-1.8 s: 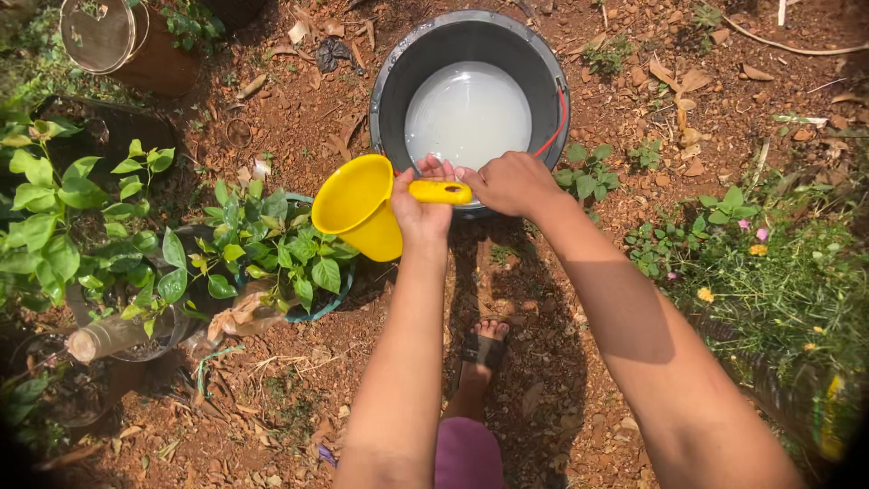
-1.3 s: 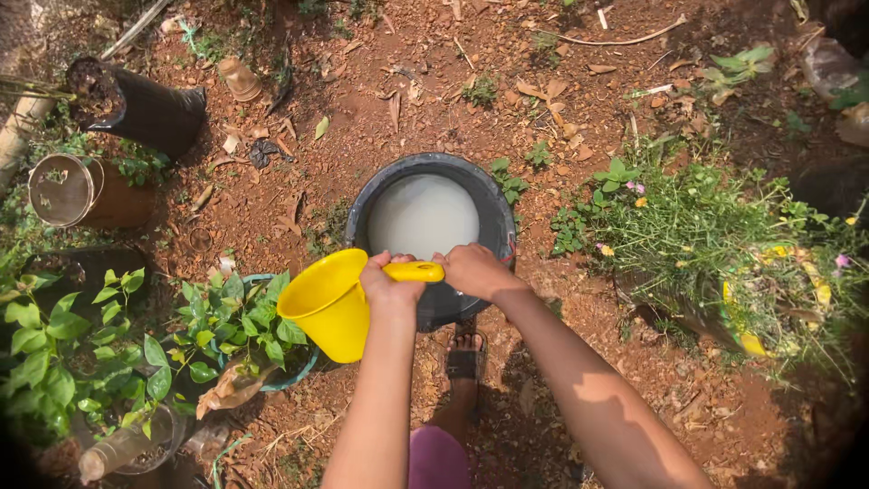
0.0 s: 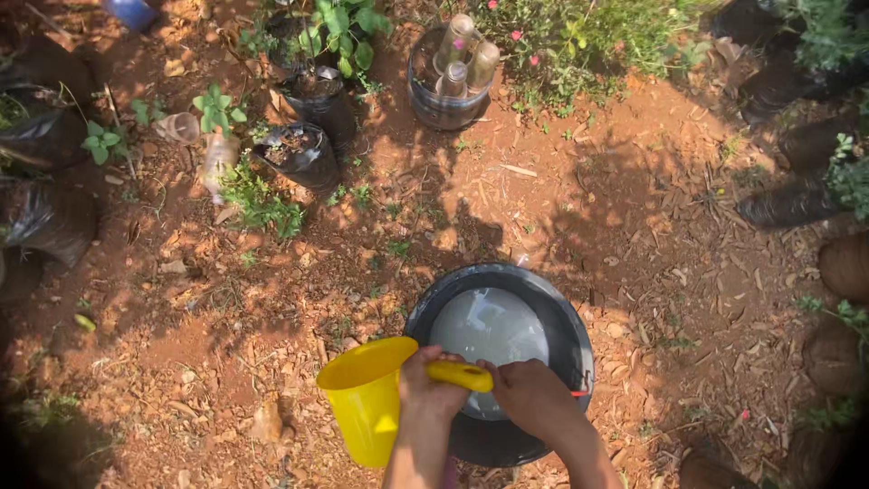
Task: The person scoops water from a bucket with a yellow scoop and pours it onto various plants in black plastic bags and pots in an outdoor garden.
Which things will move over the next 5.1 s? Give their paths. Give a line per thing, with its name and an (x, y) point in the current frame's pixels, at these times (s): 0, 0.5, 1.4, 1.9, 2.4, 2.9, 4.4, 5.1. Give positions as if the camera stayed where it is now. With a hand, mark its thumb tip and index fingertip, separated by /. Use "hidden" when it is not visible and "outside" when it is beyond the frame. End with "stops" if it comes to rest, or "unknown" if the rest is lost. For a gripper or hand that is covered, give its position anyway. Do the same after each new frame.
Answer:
yellow plastic scoop: (372, 395) (395, 281) (325, 248) (385, 161) (411, 193) (395, 178) outside outside
black bucket with red handle: (497, 361) (480, 211) (404, 169) (404, 169) (404, 169) (404, 169) hidden hidden
left hand: (437, 354)/(431, 358) (440, 232)/(440, 235) (393, 240)/(382, 235) (413, 234)/(392, 224) (424, 241)/(401, 224) (415, 241)/(385, 229) (864, 115)/(849, 140) outside
right hand: (482, 366)/(497, 391) (487, 219)/(491, 234) (417, 217)/(412, 226) (416, 209)/(416, 200) (429, 231)/(435, 222) (414, 209)/(421, 214) outside outside

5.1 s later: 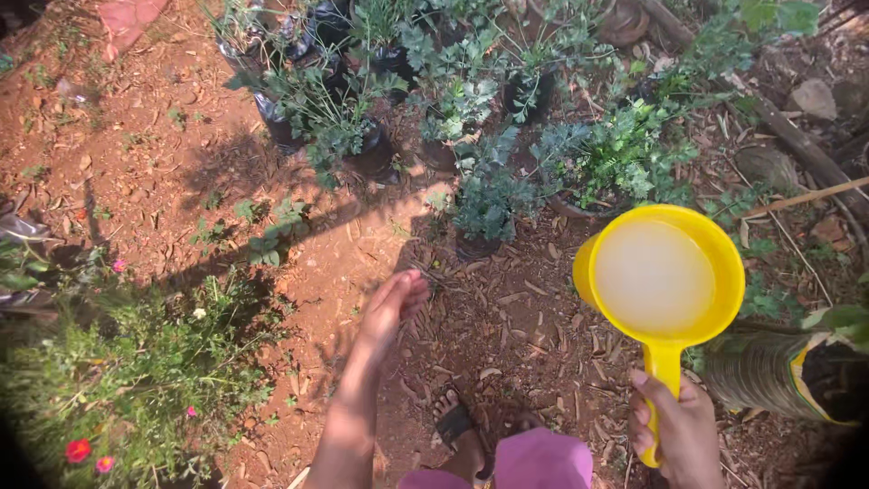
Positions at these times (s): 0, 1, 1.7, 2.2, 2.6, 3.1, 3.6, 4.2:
yellow plastic scoop: (663, 278) (549, 172) (555, 177) (557, 168) (561, 165) (569, 117) (536, 4) (513, 14)
left hand: (404, 283)/(417, 277) (496, 178)/(504, 195) (501, 174)/(506, 193) (508, 189)/(509, 197) (506, 198)/(507, 196) (500, 158)/(500, 161) (465, 77)/(467, 79) (472, 63)/(473, 76)
right hand: (638, 384)/(637, 388) (559, 225)/(569, 238) (565, 227)/(574, 240) (568, 217)/(577, 232) (572, 214)/(580, 226) (587, 172)/(590, 181) (549, 64)/(551, 76) (517, 60)/(520, 73)

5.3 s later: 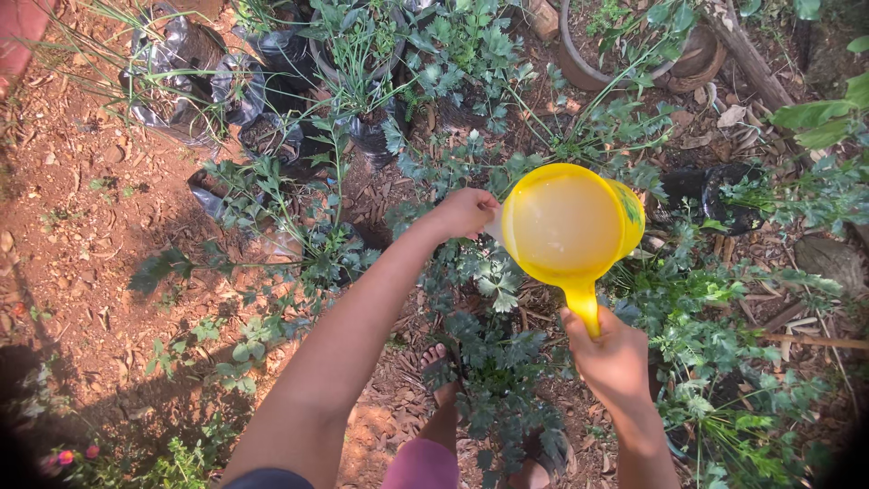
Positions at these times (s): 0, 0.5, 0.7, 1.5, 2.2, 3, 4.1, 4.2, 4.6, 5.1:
yellow plastic scoop: (569, 228) (619, 216) (677, 196) (794, 87) (808, 74) outside outside outside (676, 108) (345, 218)
left hand: (491, 216)/(496, 214) (511, 212)/(513, 214) (538, 200)/(541, 203) (631, 115)/(633, 114) (630, 103)/(632, 112) (838, 194)/(825, 195) (812, 166)/(807, 163) (752, 146)/(749, 142) (506, 159)/(510, 145) (337, 239)/(335, 232)
right hand: (566, 313)/(572, 326) (616, 309)/(616, 324) (673, 297)/(674, 313) (782, 185)/(788, 217) (792, 173)/(797, 200) outside outside outside (703, 252)/(714, 283) (397, 307)/(422, 305)

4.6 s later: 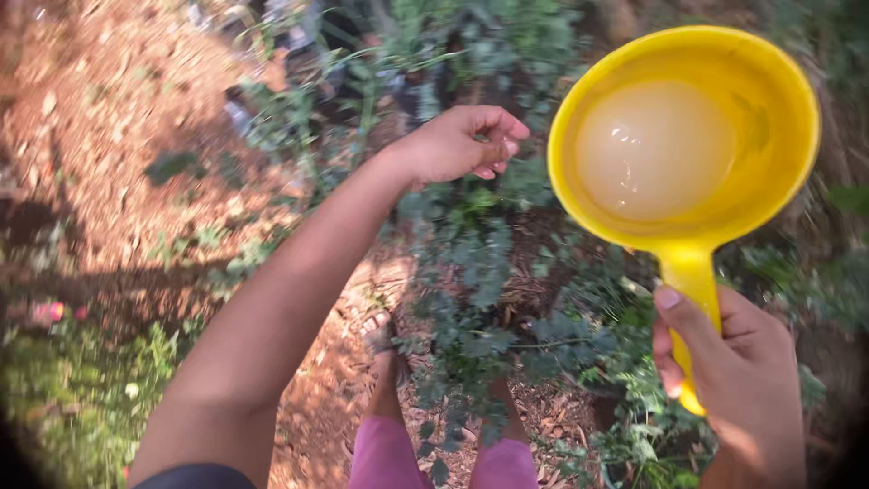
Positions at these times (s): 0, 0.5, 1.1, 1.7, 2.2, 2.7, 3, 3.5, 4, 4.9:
yellow plastic scoop: (683, 144) (335, 161) (323, 165) (279, 145) (179, 32) outside outside outside outside outside
left hand: (509, 150)/(519, 137) (334, 183)/(335, 175) (333, 181)/(335, 177) (341, 200)/(350, 191) (213, 74)/(222, 63) (228, 44)/(237, 39) (262, 27)/(269, 22) (278, 27)/(286, 12) outside outside
right hand: (660, 294)/(662, 327) (359, 260)/(384, 265) (332, 258)/(362, 266) (303, 255)/(315, 280) (202, 144)/(220, 158) (151, 67)/(183, 88) (181, 36)/(213, 61) (222, 2)/(256, 21) outside outside

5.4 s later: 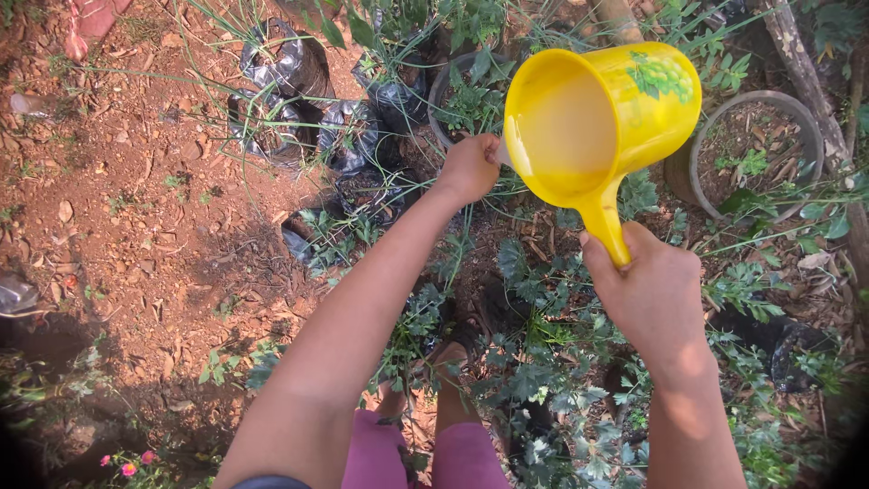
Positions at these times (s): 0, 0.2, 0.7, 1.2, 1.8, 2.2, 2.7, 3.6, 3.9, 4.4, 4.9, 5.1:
yellow plastic scoop: (597, 128) (602, 128) (798, 134) (845, 162) (836, 173) outside (746, 82) (596, 23) (587, 36) (528, 59) (120, 274) outside
left hand: (491, 160)/(498, 151) (493, 164)/(498, 152) (614, 150)/(621, 143) (662, 164)/(662, 161) (653, 163)/(659, 156) (681, 170)/(693, 155) (565, 94)/(573, 83) (525, 43)/(537, 34) (516, 40)/(521, 26) (364, 86)/(432, 78) (100, 368)/(151, 312) outside/(123, 471)
right hand: (586, 240)/(614, 253) (593, 240)/(619, 257) (752, 262)/(767, 282) (778, 259)/(795, 277) (769, 259)/(789, 286) (794, 257)/(812, 280) (685, 182)/(704, 206) (580, 97)/(611, 120) (580, 113)/(614, 136) (511, 189)/(519, 206) (209, 365)/(243, 362) outside

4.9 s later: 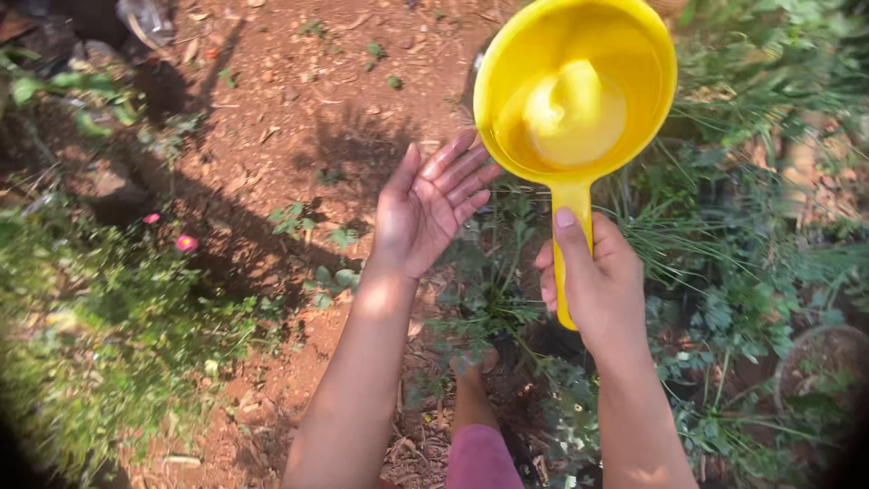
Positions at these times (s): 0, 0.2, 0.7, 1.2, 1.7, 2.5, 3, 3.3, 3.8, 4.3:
yellow plastic scoop: (576, 95) (297, 200) outside outside outside outside outside outside outside outside
left hand: (410, 146)/(472, 137) (238, 268)/(285, 241) outside outside outside outside outside outside outside outside
right hand: (562, 214)/(554, 231) (339, 308)/(343, 308) outside outside outside outside outside outside outside outside

